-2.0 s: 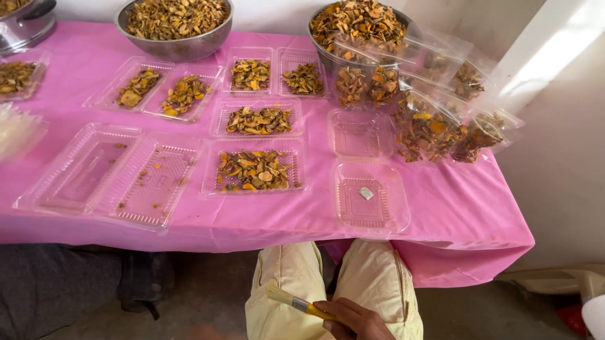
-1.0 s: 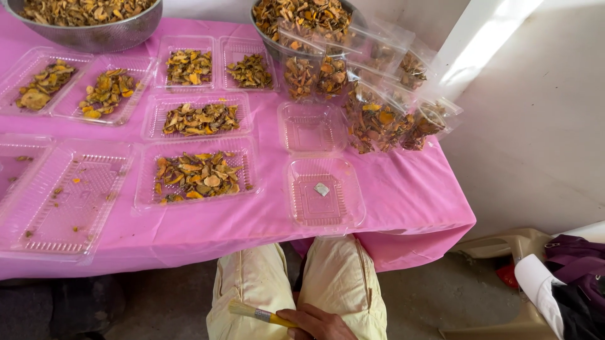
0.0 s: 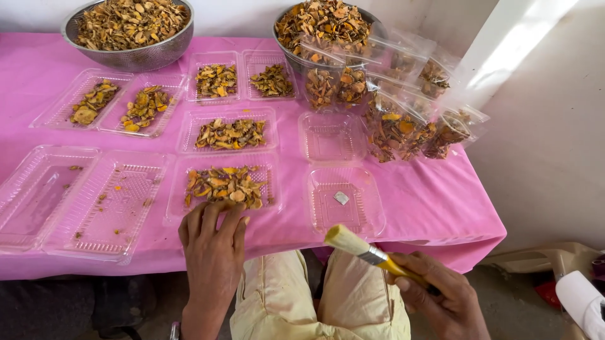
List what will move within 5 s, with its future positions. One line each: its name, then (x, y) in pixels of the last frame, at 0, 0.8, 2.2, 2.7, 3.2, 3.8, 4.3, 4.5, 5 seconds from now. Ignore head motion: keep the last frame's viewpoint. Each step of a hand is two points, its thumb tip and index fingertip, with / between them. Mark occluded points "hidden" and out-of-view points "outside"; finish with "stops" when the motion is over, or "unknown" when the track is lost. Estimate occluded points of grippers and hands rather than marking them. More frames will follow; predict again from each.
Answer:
yellow-handled paintbrush: (380, 260) (344, 127) (330, 105) (332, 105) (327, 111) (331, 109) (319, 124) stops
open clear clamshell container of turmeric slices: (227, 159) (239, 159) (252, 153) (252, 153) (252, 153) (244, 170) (246, 169) (250, 162) (243, 170)
left hand: (245, 221)/(244, 206) (244, 207)/(242, 186) (258, 135)/(258, 134) (251, 130)/(249, 133) (255, 169)/(262, 156) (242, 193)/(258, 176) (253, 196)/(259, 178) (282, 197)/(269, 173) (231, 255)/(240, 230)
right hand: (401, 284)/(392, 257) (363, 144)/(357, 120) (347, 124)/(343, 109) (348, 127)/(338, 115) (345, 130)/(334, 119) (348, 129)/(336, 118) (338, 141)/(326, 131) stops

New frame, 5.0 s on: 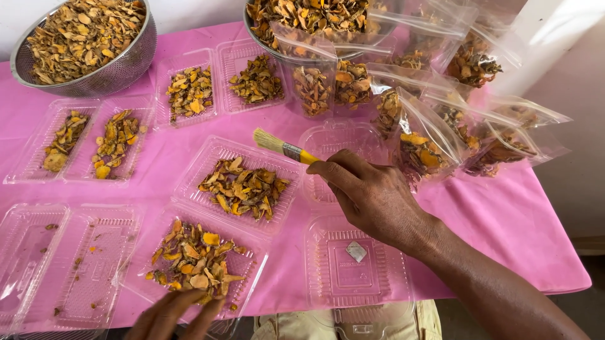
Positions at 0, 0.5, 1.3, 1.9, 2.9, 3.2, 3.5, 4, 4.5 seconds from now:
yellow-handled paintbrush: (302, 156) (301, 156) (302, 155) (310, 142) (288, 162) (288, 175) (293, 178) (296, 197) (288, 206)
open clear clamshell container of turmeric slices: (220, 218) (220, 207) (226, 194) stops
small yellow turmeric slice: hidden hidden hidden hidden hidden hidden (249, 206) (223, 184) (221, 197)
left hand: (218, 323)/(223, 295) (256, 294)/(253, 287) (252, 273)/(248, 252) (239, 170)/(229, 159) (231, 192)/(235, 190) (253, 234)/(255, 233) (250, 210)/(252, 211) (229, 196)/(234, 193) (223, 207)/(226, 197)
right hand: (334, 176)/(312, 168) (334, 176)/(312, 167) (331, 176)/(311, 167) (331, 173)/(314, 151) (314, 214)/(295, 164) (315, 213)/(293, 169) (324, 198)/(303, 173) (326, 205)/(309, 188) (314, 223)/(295, 201)

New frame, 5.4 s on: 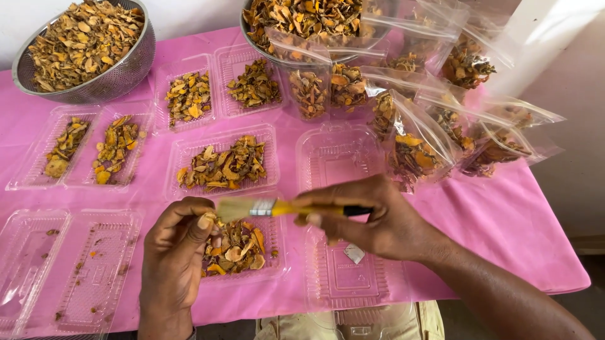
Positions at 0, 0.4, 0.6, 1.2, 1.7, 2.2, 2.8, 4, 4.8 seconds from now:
yellow-handled paintbrush: (285, 207) (312, 156) (329, 129) (299, 202) (285, 219) (283, 231) (329, 155) (272, 227) (283, 209)
small yellow turmeric slice: (212, 215) (285, 192) (339, 190) (344, 182) (347, 175) stops
thin turmeric sliver: hidden hidden hidden hidden (233, 230) (232, 239) (293, 202) (334, 202) (334, 202)
left hand: (209, 222)/(210, 210) (284, 190)/(284, 185) (307, 182)/(308, 171) (239, 256)/(242, 253) (233, 244)/(238, 235) (233, 243)/(232, 234) (288, 203)/(290, 203) (222, 241)/(225, 240) (219, 240)/(222, 235)
right hand: (311, 226)/(291, 202) (346, 171)/(335, 151) (364, 157)/(347, 147) (327, 199)/(315, 199) (308, 231)/(290, 223) (308, 226)/(290, 223) (360, 179)/(345, 165) (302, 250)/(282, 229) (310, 223)/(292, 215)

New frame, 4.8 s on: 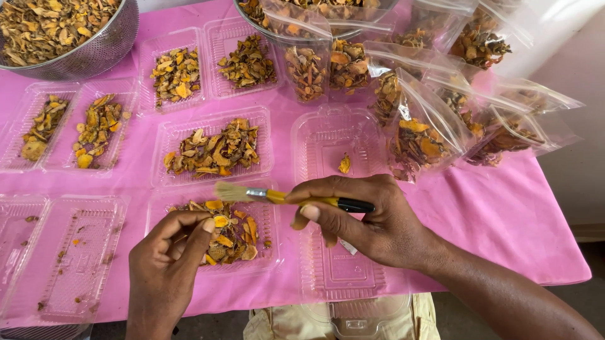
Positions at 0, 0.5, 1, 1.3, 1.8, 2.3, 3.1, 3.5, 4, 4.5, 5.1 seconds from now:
yellow-handled paintbrush: (280, 196) (337, 135) (313, 157) (312, 157) (274, 211) (287, 215) (297, 189) (331, 136) (316, 151) (281, 202) (288, 192)
small round turmeric slice: (218, 221) (320, 169) (328, 172) (334, 174) (342, 176) stops
pale round turmeric slice: hidden hidden hidden hidden (233, 216) (222, 210) (240, 213) (326, 171) hidden hidden hidden
left hand: (212, 227)/(215, 222) (314, 169)/(317, 168) (250, 253)/(241, 245) (251, 254)/(241, 248) (223, 221)/(230, 220) (212, 217)/(217, 208) (237, 228)/(239, 220) (317, 181)/(317, 170) (258, 251)/(256, 222) (222, 215)/(228, 203) (224, 215)/(224, 198)
right hand: (309, 213)/(289, 203) (380, 148)/(356, 138) (348, 177)/(328, 163) (344, 175)/(325, 161) (302, 227)/(281, 209) (304, 218)/(289, 212) (318, 186)/(299, 183) (365, 147)/(345, 133) (347, 165)/(327, 152) (312, 210)/(290, 197) (317, 201)/(296, 191)

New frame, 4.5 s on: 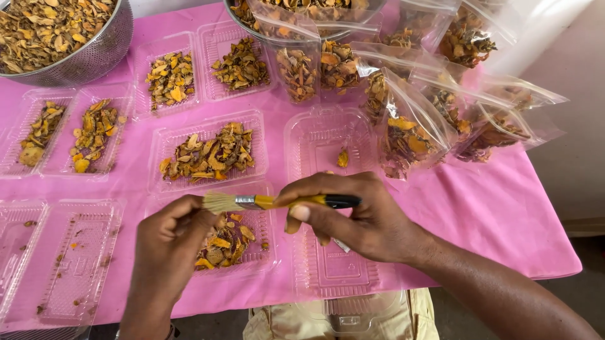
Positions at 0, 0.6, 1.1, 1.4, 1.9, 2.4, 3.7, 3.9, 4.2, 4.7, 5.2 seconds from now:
yellow-handled paintbrush: (268, 202) (275, 193) (301, 161) (320, 139) (301, 159) (294, 166) (270, 214) (267, 214) (269, 212) (303, 169) (311, 160)
long orange turmeric slice: hidden (226, 204) (248, 194) (340, 182) stops
long yellow turmeric slice: hidden hidden hidden hidden hidden (255, 237) (234, 220) (236, 217) (239, 211) (245, 199) (281, 188)
left hand: (215, 217)/(221, 205) (216, 217)/(216, 200) (232, 205)/(237, 187) (298, 175)/(298, 148) (241, 240)/(239, 237) (242, 242)/(251, 235) (219, 225)/(218, 213) (197, 213)/(200, 207) (203, 217)/(202, 204) (228, 201)/(227, 194) (233, 214)/(233, 195)
right hand: (299, 209)/(278, 197) (303, 200)/(284, 191) (322, 172)/(305, 162) (353, 153)/(333, 140) (329, 175)/(310, 159) (317, 180)/(301, 170) (294, 231)/(275, 216) (292, 230)/(273, 218) (293, 225)/(277, 216) (334, 175)/(314, 170) (348, 173)/(326, 161)

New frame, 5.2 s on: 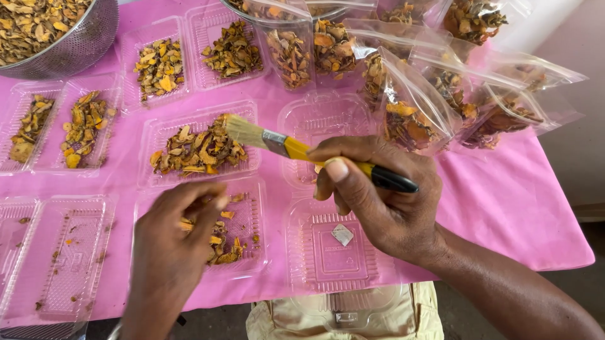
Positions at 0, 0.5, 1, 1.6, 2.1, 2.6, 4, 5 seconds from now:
yellow-handled paintbrush: (301, 151) (288, 160) (250, 220) (261, 203) (306, 139) (287, 160) (244, 220) (259, 197)
long yellow turmeric slice: (270, 182) (308, 170) (345, 159) stops
narrow turmeric slice: hidden (217, 236) (214, 228) (222, 215) (296, 158) (321, 152) stops
flat curved turmeric slice: hidden hidden hidden hidden hidden (209, 239) (190, 216) (202, 220)
left hand: (226, 208)/(226, 187) (202, 244)/(199, 231) (206, 224)/(210, 206) (215, 219)/(216, 208) (289, 170)/(289, 159) (204, 251)/(211, 227) (184, 226)/(186, 215) (192, 226)/(193, 215)
right hand: (340, 165)/(318, 152) (319, 172)/(301, 161) (278, 239)/(258, 222) (285, 218)/(269, 208) (329, 169)/(319, 150) (308, 195)/(298, 178) (273, 243)/(251, 226) (298, 200)/(272, 194)

